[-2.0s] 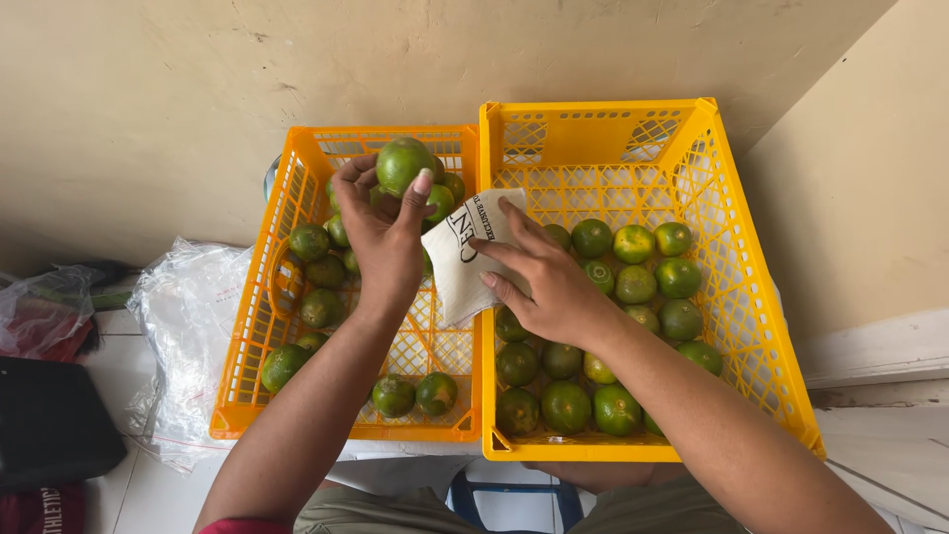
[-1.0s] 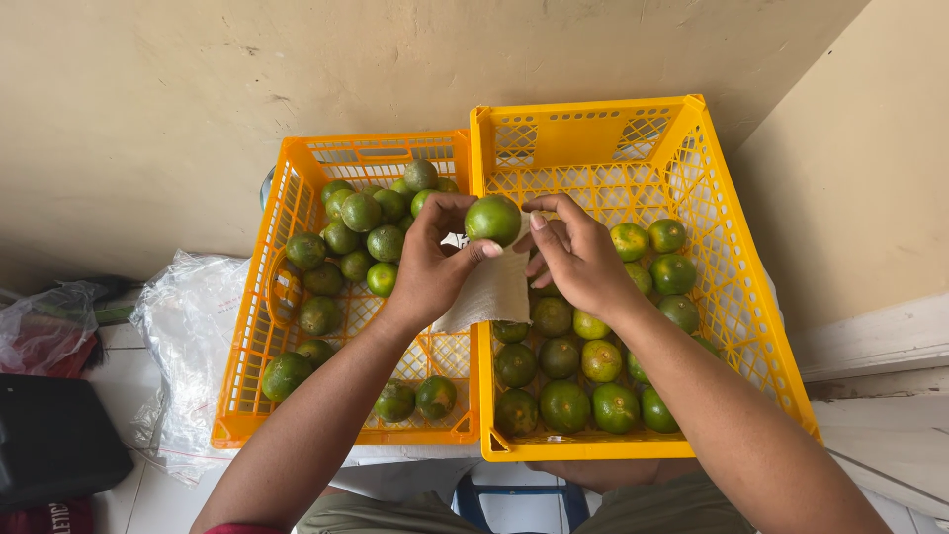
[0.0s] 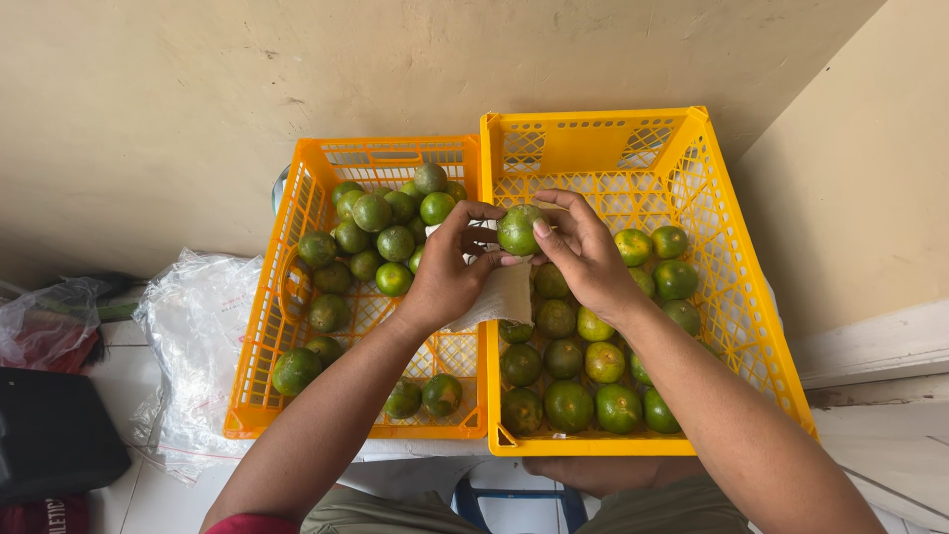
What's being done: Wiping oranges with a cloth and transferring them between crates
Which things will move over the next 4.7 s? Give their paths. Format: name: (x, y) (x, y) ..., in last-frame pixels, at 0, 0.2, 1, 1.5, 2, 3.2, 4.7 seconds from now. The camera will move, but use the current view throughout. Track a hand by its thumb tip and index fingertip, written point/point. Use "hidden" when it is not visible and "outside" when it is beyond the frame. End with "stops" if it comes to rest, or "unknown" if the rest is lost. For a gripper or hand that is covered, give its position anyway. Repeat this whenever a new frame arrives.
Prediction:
green orange: (522, 230) (519, 233) (526, 194) (511, 216) (511, 218) (508, 212) hidden
white cloth with black lettering: (498, 292) (499, 294) (499, 275) (502, 277) (502, 273) (487, 279) (497, 209)
green orange: (371, 212) (371, 212) (371, 212) (371, 212) (371, 212) (371, 211) (473, 215)
left hand: (515, 257)/(499, 218) (510, 256)/(494, 226) (507, 284)/(503, 262) (506, 280)/(500, 265) (504, 278)/(500, 271) (436, 228)/(431, 215) (447, 204)/(482, 198)
right hand: (537, 225)/(531, 195) (532, 231)/(520, 203) (522, 195)/(536, 173) (507, 208)/(521, 204) (511, 207)/(521, 201) (498, 251)/(517, 243) (523, 238)/(511, 234)

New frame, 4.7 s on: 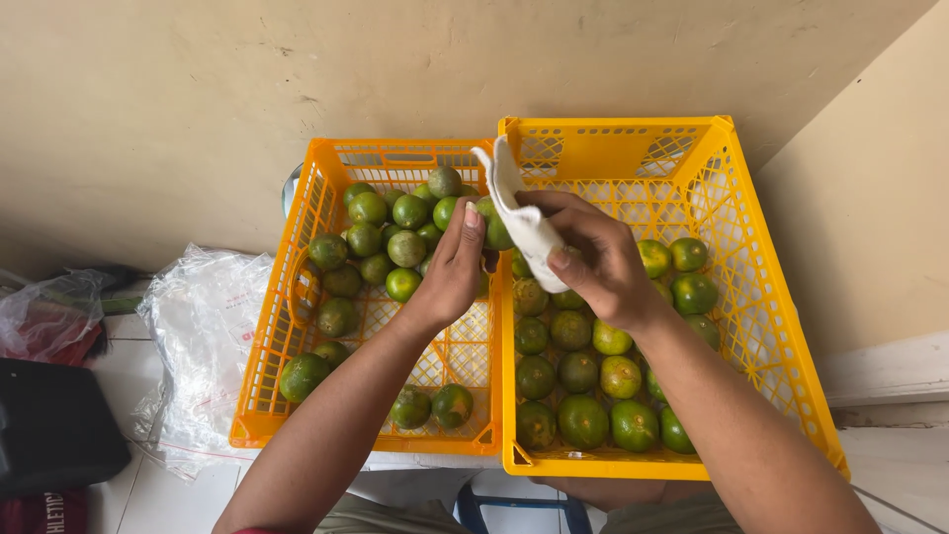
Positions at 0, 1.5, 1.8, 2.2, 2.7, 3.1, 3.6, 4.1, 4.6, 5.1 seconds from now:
white cloth with black lettering: (522, 220) (526, 233) (548, 234) (540, 236) (538, 232) (539, 232) (535, 244) (532, 244) (534, 252) (542, 254)
green orange: (495, 224) (500, 221) (529, 230) (521, 224) (511, 219) (511, 216) (507, 223) (508, 217) (515, 231) (530, 226)
left hand: (467, 211)/(501, 205) (492, 217)/(503, 190) (526, 247)/(523, 199) (520, 243)/(522, 200) (509, 236)/(503, 185) (499, 222)/(503, 179) (491, 224)/(495, 198) (499, 228)/(504, 185) (513, 242)/(509, 191) (520, 248)/(522, 197)
right hand: (550, 251)/(534, 245) (521, 246)/(523, 194) (561, 215)/(531, 191) (558, 217)/(535, 183) (538, 235)/(537, 185) (528, 239)/(531, 191) (523, 248)/(533, 191) (527, 247)/(532, 198) (535, 237)/(527, 197) (557, 218)/(541, 187)

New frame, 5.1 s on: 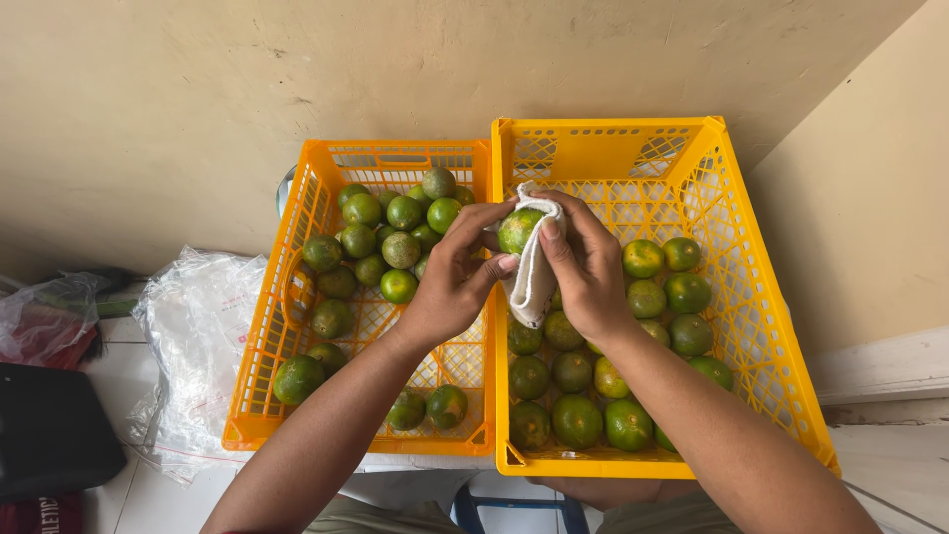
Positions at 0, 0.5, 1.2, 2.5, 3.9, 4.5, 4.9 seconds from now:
white cloth with black lettering: (534, 258) (524, 259) (521, 257) (515, 260) (519, 257) (519, 259) (519, 269)
green orange: (520, 231) (509, 232) (507, 227) (494, 235) (501, 232) (501, 233) (512, 231)
left hand: (512, 252)/(514, 202) (496, 243)/(505, 202) (497, 238)/(505, 194) (468, 226)/(492, 203) (480, 231)/(495, 193) (478, 227)/(492, 208) (498, 241)/(512, 197)
right hand: (548, 222)/(533, 192) (521, 249)/(521, 204) (521, 248)/(528, 194) (506, 260)/(504, 211) (510, 255)/(511, 206) (507, 261)/(512, 209) (522, 245)/(531, 195)

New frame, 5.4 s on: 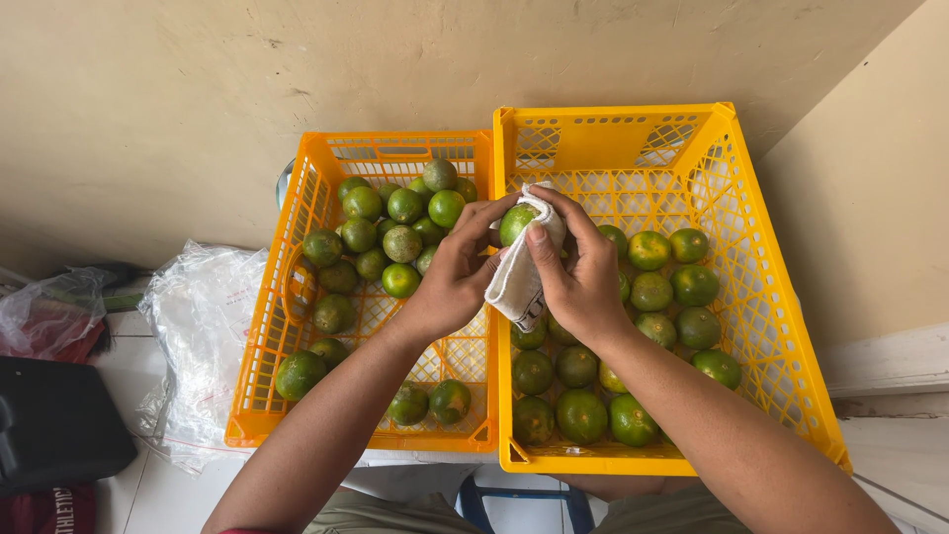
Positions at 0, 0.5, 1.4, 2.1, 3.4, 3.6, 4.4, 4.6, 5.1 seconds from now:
green orange: (519, 225) (515, 230) (503, 227) (510, 229) (502, 223) (493, 237) (505, 228) (499, 233) (496, 232)
left hand: (507, 245)/(515, 192) (505, 250)/(516, 194) (486, 224)/(503, 199) (505, 247)/(516, 195) (481, 219)/(495, 191) (469, 214)/(502, 203) (482, 218)/(507, 193) (474, 216)/(492, 212) (475, 218)/(501, 192)
right hand: (536, 230)/(532, 190) (534, 229)/(526, 189) (512, 242)/(514, 192) (520, 233)/(517, 189) (509, 243)/(514, 185) (499, 254)/(501, 200) (515, 241)/(514, 190) (502, 253)/(507, 198) (501, 251)/(504, 196)

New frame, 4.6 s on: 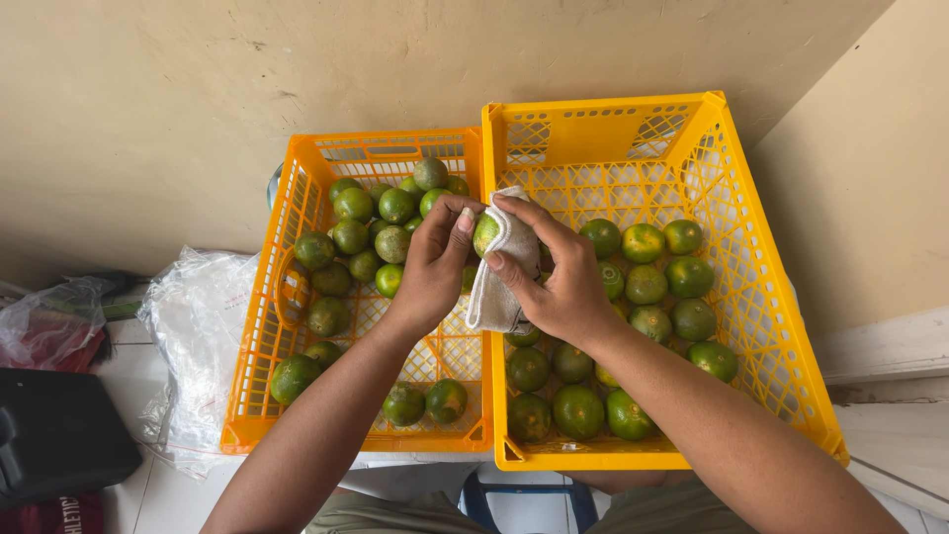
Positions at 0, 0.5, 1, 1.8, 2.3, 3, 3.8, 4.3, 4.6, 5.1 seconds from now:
green orange: (489, 233) (486, 231) (493, 227) (491, 231) (483, 235) (489, 222) (491, 214) (483, 212) (488, 219) (493, 225)
left hand: (464, 216)/(483, 211) (465, 218)/(491, 191) (475, 221)/(497, 191) (469, 220)/(492, 207) (454, 216)/(483, 201) (484, 227)/(498, 194) (485, 225)/(490, 184) (471, 215)/(480, 179) (479, 223)/(492, 187) (494, 232)/(502, 196)
right hand: (491, 253)/(495, 197) (490, 251)/(491, 196) (496, 243)/(499, 191) (494, 245)/(498, 194) (486, 256)/(488, 203) (499, 241)/(498, 190) (502, 233)/(506, 176) (512, 229)/(504, 192) (499, 238)/(499, 189) (506, 230)/(501, 196)

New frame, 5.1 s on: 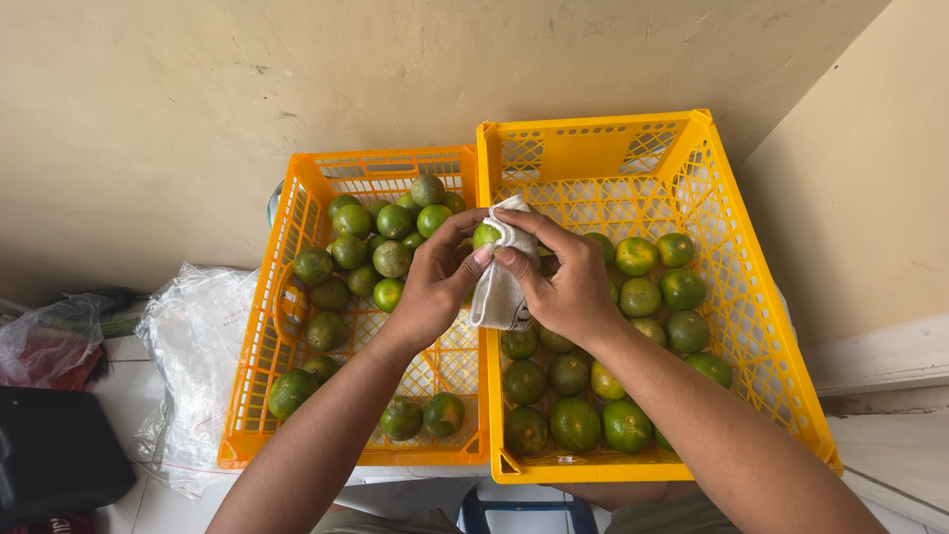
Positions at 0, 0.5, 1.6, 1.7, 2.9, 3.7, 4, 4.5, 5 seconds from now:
white cloth with black lettering: (503, 267) (504, 267) (509, 260) (508, 257) (512, 244) (522, 243) (517, 242) stops
green orange: (488, 239) (487, 242) (486, 245) (483, 239) (472, 229) (484, 225) (476, 224) (466, 217) (468, 222)
left hand: (489, 246)/(497, 211) (488, 243)/(497, 220) (496, 246)/(494, 215) (492, 246)/(487, 211) (454, 227)/(460, 197) (468, 230)/(467, 196) (489, 239)/(464, 196) (468, 232)/(452, 189) (459, 233)/(454, 194)
right hand: (501, 244)/(495, 211) (508, 236)/(494, 211) (511, 233)/(496, 210) (509, 234)/(490, 202) (518, 270)/(494, 193) (527, 265)/(501, 195) (525, 273)/(498, 205) stops

